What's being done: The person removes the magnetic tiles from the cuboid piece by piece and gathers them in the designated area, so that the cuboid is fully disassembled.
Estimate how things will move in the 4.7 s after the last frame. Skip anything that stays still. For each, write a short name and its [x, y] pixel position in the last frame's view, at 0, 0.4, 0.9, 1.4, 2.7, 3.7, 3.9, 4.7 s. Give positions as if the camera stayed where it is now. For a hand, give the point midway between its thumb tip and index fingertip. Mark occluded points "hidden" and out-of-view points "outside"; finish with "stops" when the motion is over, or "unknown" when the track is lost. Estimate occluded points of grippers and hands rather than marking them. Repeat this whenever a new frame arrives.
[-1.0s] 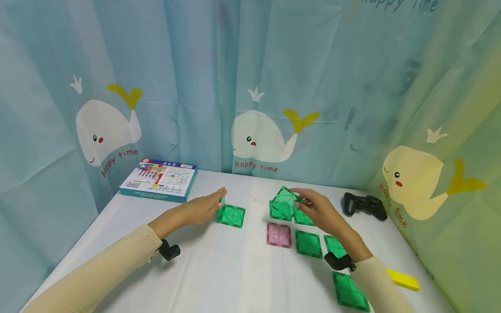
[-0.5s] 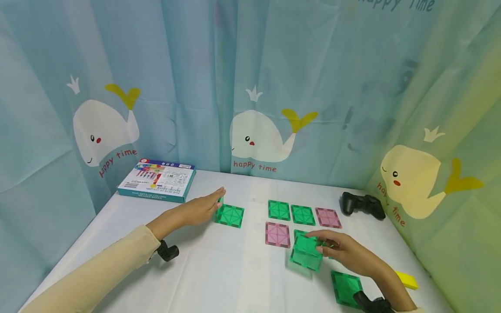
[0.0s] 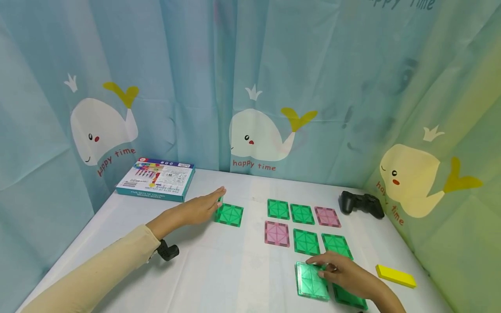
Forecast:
green square magnetic tile: [229, 215] [229, 215] [229, 215] [229, 215] [234, 209] [276, 236] [279, 249] [278, 265]
right hand: [323, 270] [319, 274] [302, 258] [263, 223] [246, 202] [287, 226] [291, 239] [286, 256]

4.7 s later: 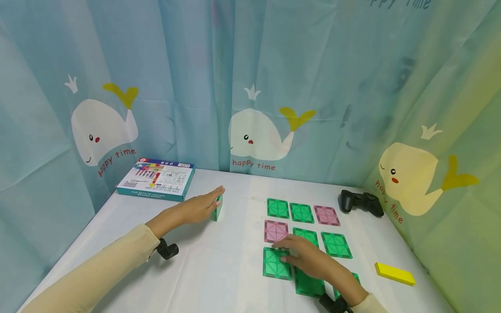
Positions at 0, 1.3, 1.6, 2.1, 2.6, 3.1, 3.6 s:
green square magnetic tile: [218, 207] [219, 207] [219, 207] [221, 205] [232, 212] [262, 217] [279, 270]
left hand: [232, 196] [233, 196] [230, 194] [223, 195] [220, 220] [219, 220] unknown
right hand: [285, 255] [233, 209] [226, 206] [231, 208] [244, 214] [274, 219] [288, 273]

